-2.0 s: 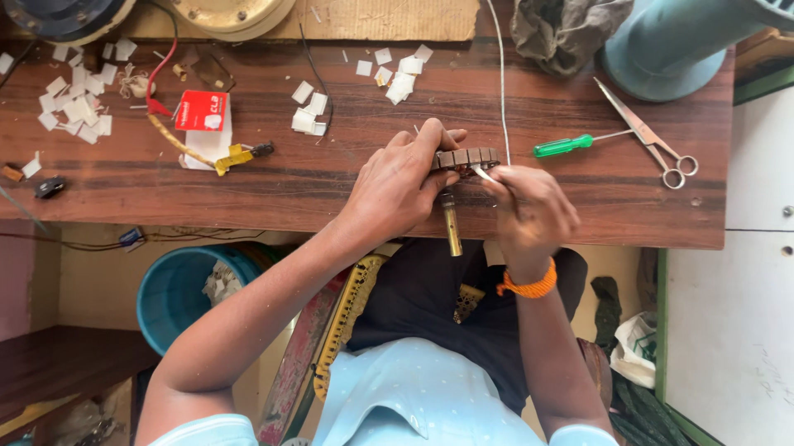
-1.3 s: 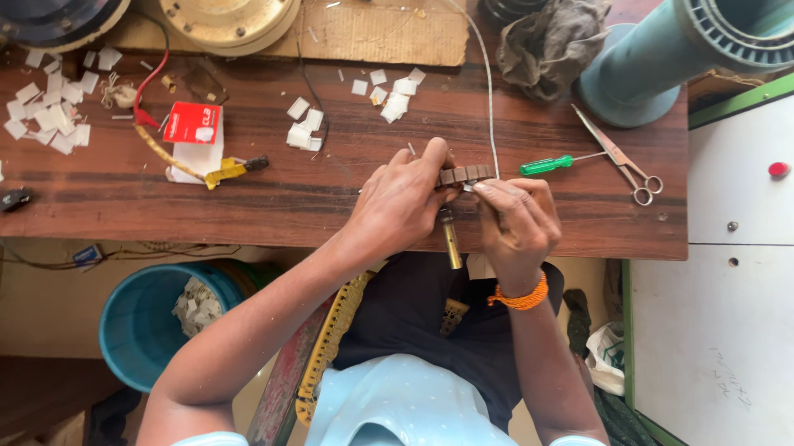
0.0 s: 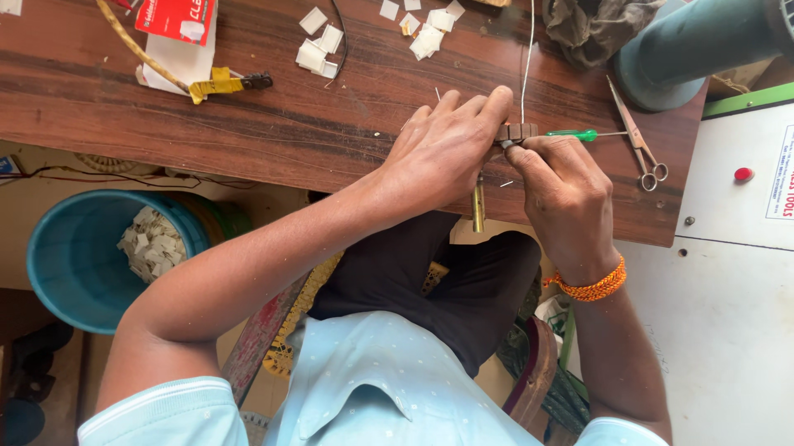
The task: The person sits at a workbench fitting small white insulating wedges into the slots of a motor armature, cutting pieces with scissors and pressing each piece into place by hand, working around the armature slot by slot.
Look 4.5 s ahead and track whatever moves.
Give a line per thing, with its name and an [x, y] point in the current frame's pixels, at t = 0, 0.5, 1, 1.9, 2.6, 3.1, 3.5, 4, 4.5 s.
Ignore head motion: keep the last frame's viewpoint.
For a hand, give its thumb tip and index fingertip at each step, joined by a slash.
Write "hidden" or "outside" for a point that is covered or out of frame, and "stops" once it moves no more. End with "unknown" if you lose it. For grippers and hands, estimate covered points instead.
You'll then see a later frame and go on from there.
copper-wound motor armature with shaft: [502, 134] [502, 130] [483, 156] [466, 180] [469, 172] [469, 172] [453, 187] [450, 183] [466, 154]
small white insulating wedge: [506, 144] [497, 156] [488, 169] hidden hidden hidden hidden hidden hidden
left hand: [480, 144]/[498, 107] [478, 140]/[507, 97] [470, 189]/[486, 133] [466, 201]/[464, 172] [467, 188]/[462, 160] [465, 196]/[458, 149] [453, 217]/[448, 190] [456, 211]/[448, 184] [442, 174]/[468, 129]
right hand: [522, 163]/[513, 147] [513, 155]/[509, 143] [479, 174]/[500, 132] [472, 194]/[485, 166] [476, 182]/[488, 151] [486, 184]/[498, 155] [487, 206]/[484, 188] [466, 203]/[480, 187] [532, 159]/[522, 147]

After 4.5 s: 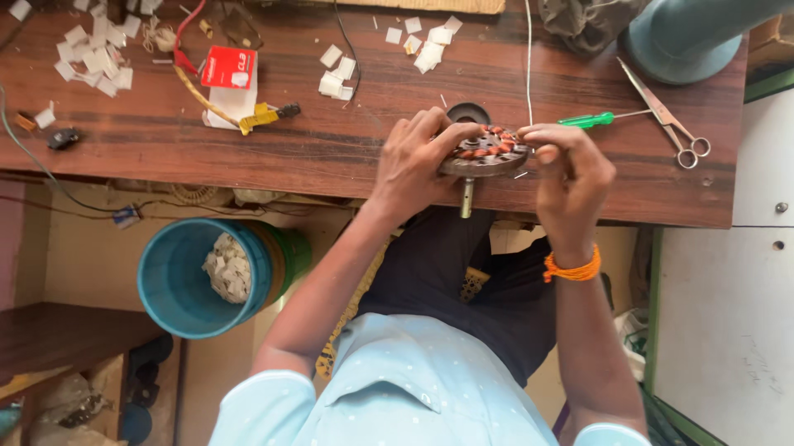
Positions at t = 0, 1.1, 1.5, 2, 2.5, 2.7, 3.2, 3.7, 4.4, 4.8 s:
copper-wound motor armature with shaft: [480, 151] [496, 102] [494, 102] [496, 126] [486, 132] [483, 124] [477, 127] [476, 131] [478, 124] [478, 124]
left hand: [462, 174]/[477, 126] [503, 117]/[508, 77] [487, 120]/[509, 89] [481, 140]/[508, 113] [464, 144]/[502, 113] [473, 164]/[491, 95] [454, 150]/[465, 117] [468, 154]/[483, 119] [381, 58]/[377, 27] [409, 204]/[402, 165]
right hand: [535, 142]/[528, 134] [515, 140]/[513, 117] [525, 130]/[517, 124] [510, 163]/[514, 145] [516, 164]/[515, 121] [517, 164]/[511, 119] [510, 155]/[505, 119] [502, 163]/[503, 123] [519, 135]/[519, 107] [675, 171]/[672, 157]

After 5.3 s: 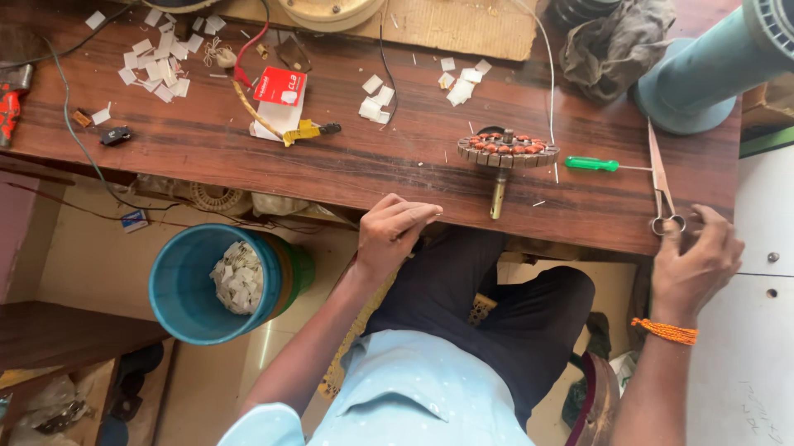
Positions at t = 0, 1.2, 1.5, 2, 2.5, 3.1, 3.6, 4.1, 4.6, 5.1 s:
small white insulating wedge: hidden [506, 246] [498, 244] [500, 242] [498, 243] [461, 280] [492, 273] [508, 274] [499, 267] [489, 259]
steel scissors: [659, 180] [508, 297] [498, 292] [500, 288] [497, 287] [647, 153] [627, 121] stops
left hand: [429, 219]/[434, 207] [504, 240]/[508, 237] [495, 238]/[497, 237] [499, 234]/[501, 234] [497, 233]/[501, 234] [454, 278]/[459, 276] [486, 269]/[487, 271] [500, 277]/[500, 269] [486, 273]/[488, 272] [485, 265]/[485, 257]
right hand: [671, 230]/[692, 222] [491, 365]/[467, 314] [480, 358]/[466, 319] [479, 362]/[469, 312] [482, 347]/[470, 321] [685, 173]/[683, 151] [564, 249]/[565, 223] [512, 276]/[517, 270] [496, 275]/[508, 269] [494, 254]/[488, 250]

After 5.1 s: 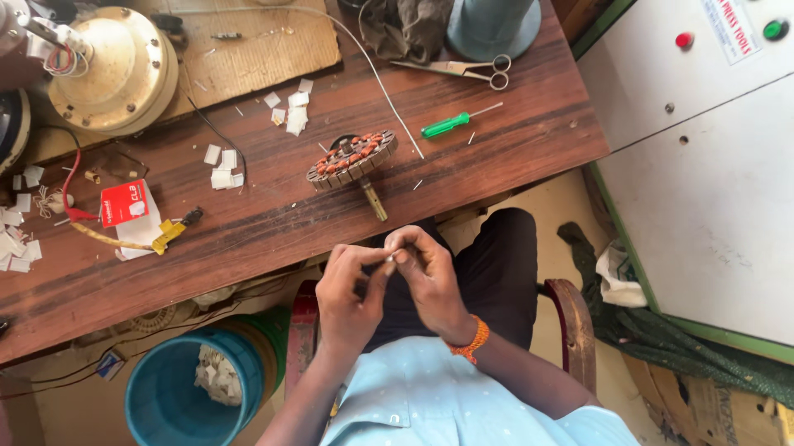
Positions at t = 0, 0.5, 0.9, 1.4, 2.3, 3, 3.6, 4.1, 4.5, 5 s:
small white insulating wedge: [391, 258] [373, 275] [394, 299] [412, 285] [433, 363] hidden hidden hidden [350, 259] [424, 263]
long white tube with red end: hidden hidden hidden outside [484, 261] [421, 341] [413, 297] [421, 318] [411, 312] [419, 313]
left hand: [389, 265]/[383, 259] [369, 274]/[368, 269] [392, 295]/[398, 287] [410, 286]/[412, 279] [429, 355]/[432, 353] [363, 323]/[368, 314] [349, 252]/[351, 250] [351, 258]/[360, 256] [343, 260]/[344, 256] [413, 267]/[416, 264]
right hand: [393, 251]/[389, 248] [597, 146]/[573, 154] outside [577, 1]/[566, 8] [496, 298]/[499, 274] [477, 339]/[465, 302] [505, 297]/[493, 277] [507, 333]/[494, 324] [479, 335]/[479, 311] [446, 270]/[440, 251]

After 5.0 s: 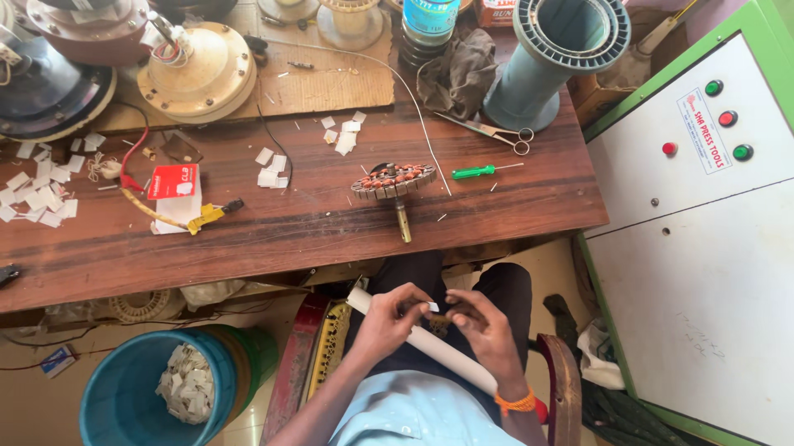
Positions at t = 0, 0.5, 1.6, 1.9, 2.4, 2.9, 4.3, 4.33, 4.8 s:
copper-wound motor armature with shaft: [393, 181] [393, 181] [393, 181] [393, 181] [393, 181] [393, 181] [402, 185] [402, 186] [412, 184]
small white insulating wedge: [433, 306] hidden hidden hidden [404, 317] [436, 298] [419, 199] stops
left hand: [422, 308]/[425, 307] [419, 303]/[419, 299] [390, 294]/[391, 292] [399, 293]/[396, 287] [401, 323]/[399, 313] [418, 302]/[413, 278] [401, 201]/[403, 167] [400, 201]/[401, 167] [395, 200]/[404, 174]
right hand: [454, 317]/[450, 298] [431, 305]/[432, 296] [406, 292]/[404, 287] [408, 296]/[410, 289] [411, 317]/[413, 319] [443, 298]/[443, 297] [421, 197]/[425, 198] stops

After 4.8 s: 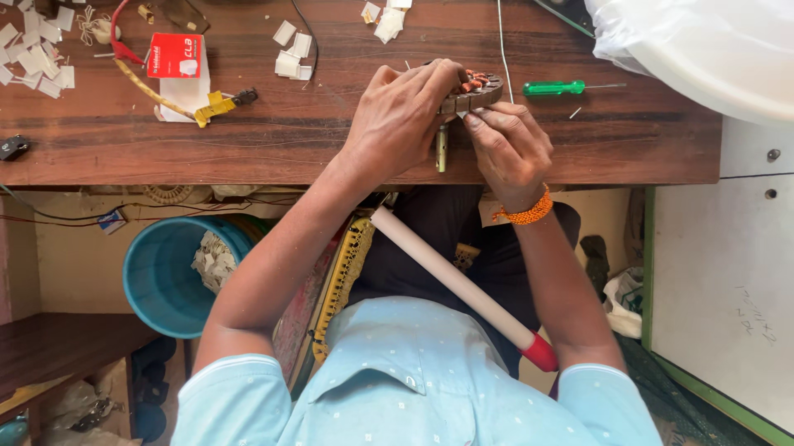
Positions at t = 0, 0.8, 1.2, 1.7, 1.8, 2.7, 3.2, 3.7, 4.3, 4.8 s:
copper-wound motor armature with shaft: [462, 93] [444, 88] [444, 88] [444, 88] [444, 88] [463, 90] [466, 88] [468, 85] [458, 93] [461, 94]
left hand: [436, 112]/[453, 79] [420, 154]/[444, 127] [426, 147]/[440, 107] [430, 156]/[465, 121] [463, 182]/[486, 162] [445, 111]/[458, 69] [449, 108]/[455, 67] [442, 105]/[455, 64] [448, 127]/[453, 62] [461, 115]/[448, 80]
right hand: [467, 117]/[471, 117] [476, 109]/[481, 109] [470, 110]/[475, 105] [474, 107]/[478, 102] [474, 107]/[479, 103] [475, 111]/[480, 112] [476, 114]/[470, 111] [476, 114]/[468, 109] [457, 121]/[488, 88] [458, 119]/[474, 75]

